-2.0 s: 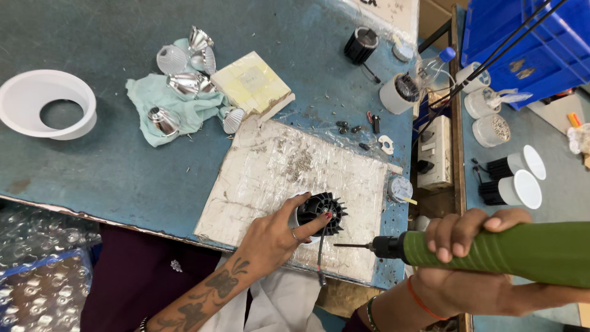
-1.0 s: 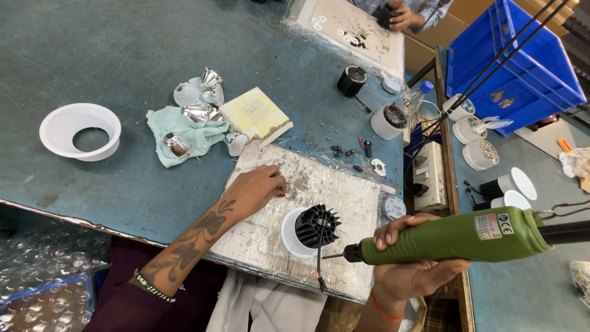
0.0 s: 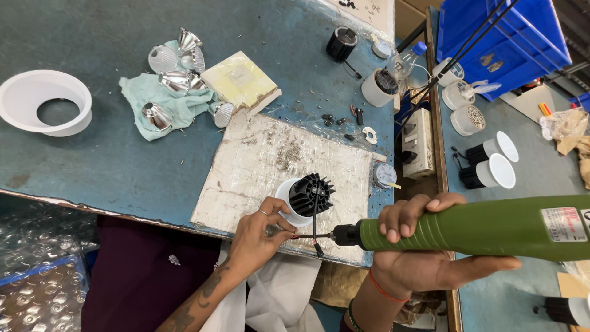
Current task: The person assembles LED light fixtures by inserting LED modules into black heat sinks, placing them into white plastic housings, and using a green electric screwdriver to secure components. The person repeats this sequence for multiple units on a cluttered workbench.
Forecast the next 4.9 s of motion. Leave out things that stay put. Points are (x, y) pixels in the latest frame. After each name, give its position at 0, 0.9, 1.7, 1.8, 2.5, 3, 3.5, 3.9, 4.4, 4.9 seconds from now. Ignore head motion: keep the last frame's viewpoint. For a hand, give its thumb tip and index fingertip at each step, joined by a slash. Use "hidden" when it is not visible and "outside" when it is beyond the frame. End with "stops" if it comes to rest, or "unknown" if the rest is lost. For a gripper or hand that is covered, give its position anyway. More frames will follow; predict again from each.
green electric screwdriver: (470, 228) (467, 227) (476, 238) (476, 239) (451, 242) (445, 222) (443, 226) (433, 205) (444, 215) (498, 252)
small screw: (296, 237) (300, 236) (303, 236) (305, 230) hidden hidden hidden hidden hidden hidden
left hand: (291, 234)/(284, 211) (292, 236)/(287, 217) (299, 237)/(288, 207) (299, 231)/(286, 197) (306, 237)/(299, 187) (304, 231)/(318, 193) stops
right hand: (511, 274)/(428, 222) (504, 271)/(424, 221) (521, 290)/(437, 228) (521, 293)/(437, 226) (469, 290)/(412, 208) (475, 281)/(390, 211) (463, 282)/(383, 210) (448, 247)/(387, 191) (464, 264)/(400, 202) (550, 325)/(457, 238)

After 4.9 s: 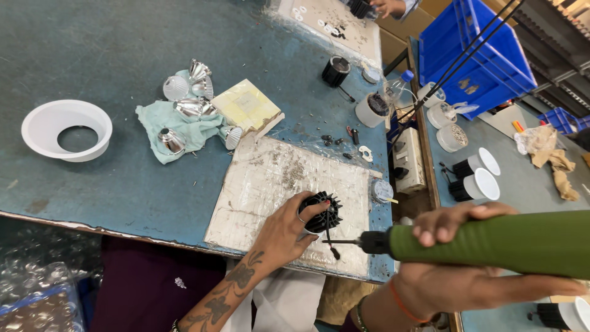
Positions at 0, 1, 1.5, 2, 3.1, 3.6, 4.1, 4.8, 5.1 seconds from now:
green electric screwdriver: (498, 243) (501, 195) stops
assembled black and white light fixture: (316, 213) (272, 198) (270, 196) (272, 196) (500, 279) hidden hidden hidden hidden
left hand: (315, 237)/(326, 202) (242, 187)/(258, 171) (238, 185)/(257, 170) (239, 185)/(258, 170) (305, 237)/(318, 208) (289, 221)/(296, 210) (126, 161)/(81, 134) (99, 156)/(64, 133) (91, 152)/(60, 130)
right hand: (548, 303)/(461, 234) (260, 236)/(314, 168) (259, 229)/(307, 170) (264, 223)/(311, 172) (483, 269)/(539, 275) unknown

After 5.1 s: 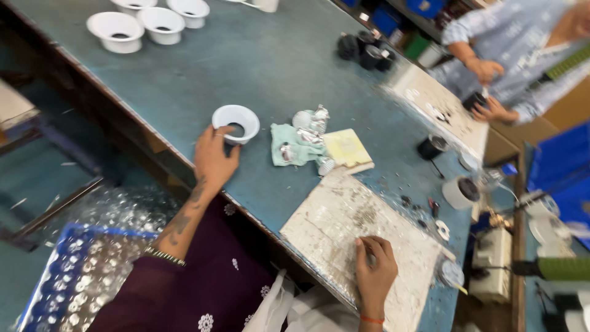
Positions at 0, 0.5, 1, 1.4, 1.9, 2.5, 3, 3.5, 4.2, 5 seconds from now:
black heat sink with LED module: (431, 148) (431, 148) (431, 148) (431, 148) (438, 151) (431, 142) (357, 262) (351, 251) (351, 251) (344, 249)
silver reflector cup: (286, 152) (286, 152) (286, 152) (286, 152) (286, 152) (286, 152) (286, 152) (283, 156) (356, 216) (358, 250)
left hand: (238, 147)/(230, 128) (237, 148)/(230, 130) (231, 153)/(224, 135) (233, 154)/(226, 140) (238, 155)/(230, 140) (241, 147)/(229, 129) (267, 163)/(265, 148) (286, 168)/(291, 136) (354, 228)/(349, 180) (348, 281)/(350, 217)
right hand: (359, 241)/(362, 239) (356, 244)/(358, 242) (353, 245)/(356, 241) (412, 155)/(420, 152) (427, 158)/(443, 154) (426, 162)/(436, 154) (352, 285)/(367, 277) (357, 284)/(380, 265) (370, 261)/(390, 239) (364, 267)/(357, 232)

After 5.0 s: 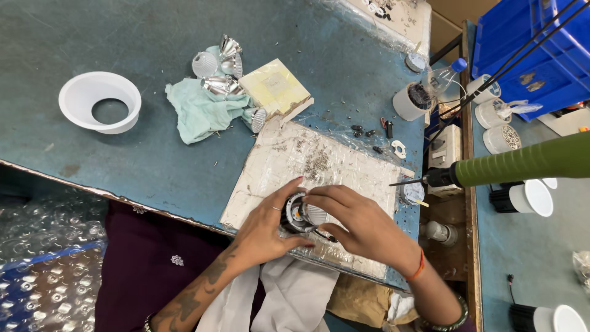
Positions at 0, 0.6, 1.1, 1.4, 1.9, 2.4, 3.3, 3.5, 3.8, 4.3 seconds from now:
left hand: (310, 243)/(297, 177) (306, 243)/(297, 174) (304, 244)/(296, 174) (304, 245)/(297, 174) (304, 246)/(298, 175) (305, 246)/(299, 177) (307, 245)/(301, 182) (307, 247)/(300, 183) (301, 245)/(298, 193) (296, 242)/(300, 212)
right hand: (322, 231)/(307, 197) (319, 232)/(291, 212) (314, 235)/(291, 215) (313, 236)/(291, 214) (314, 236)/(294, 212) (312, 236)/(294, 208) (313, 234)/(295, 206) (312, 237)/(296, 212) (309, 237)/(301, 203) (315, 239)/(313, 216)

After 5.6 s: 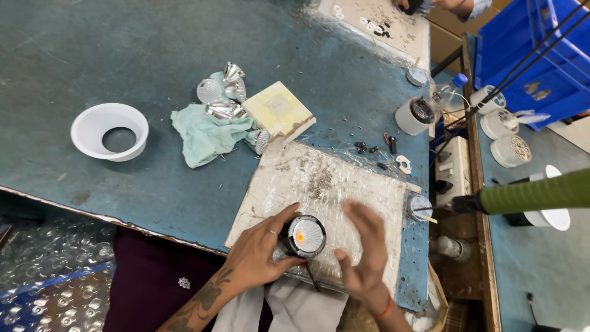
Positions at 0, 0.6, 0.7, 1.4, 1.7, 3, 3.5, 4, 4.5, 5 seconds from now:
white plastic housing: (110, 132) (110, 132) (110, 132) (110, 132) (110, 132) (305, 229) (333, 262) (331, 249) (336, 246) (336, 246)
black heat sink with LED module: (302, 236) (282, 251) (306, 239) (301, 238) (265, 226) (233, 209) (233, 209) (233, 209) (267, 231) (307, 268)
silver reflector cup: (306, 235) (308, 238) (308, 238) (305, 237) (268, 224) (232, 204) (232, 204) (232, 204) (274, 233) hidden
left hand: (303, 265)/(296, 205) (300, 263)/(291, 229) (305, 264)/(297, 219) (299, 263)/(292, 218) (270, 250)/(254, 204) (280, 207)/(301, 204) (312, 255)/(312, 246) (234, 232)/(191, 192) (250, 246)/(258, 206) (288, 304)/(293, 225)
right hand: (335, 246)/(348, 207) (270, 222)/(262, 174) (315, 193)/(289, 154) (336, 190)/(312, 157) (349, 214)/(335, 203) (313, 245)/(359, 224) (318, 280)/(368, 251) (316, 264)/(363, 226) (299, 285)/(355, 239) (290, 289)/(319, 242)

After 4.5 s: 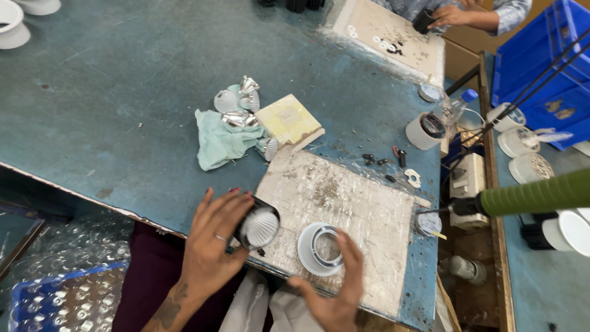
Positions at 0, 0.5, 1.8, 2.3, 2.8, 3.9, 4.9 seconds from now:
white plastic housing: (322, 248) (322, 248) (324, 251) (331, 250) (327, 250) (318, 244) (305, 238)
black heat sink with LED module: (255, 224) (291, 260) (326, 235) (332, 235) (335, 232) (322, 230) (319, 227)
left hand: (243, 241)/(249, 201) (273, 295)/(281, 220) (324, 265)/(332, 214) (328, 268)/(337, 219) (314, 254)/(348, 217) (303, 258)/(293, 245) (321, 254)/(300, 197)
right hand: (289, 281)/(343, 237) (279, 284)/(309, 239) (303, 260)/(349, 215) (310, 261)/(352, 214) (305, 257)/(353, 214) (299, 256)/(350, 216) (322, 262)/(353, 216)

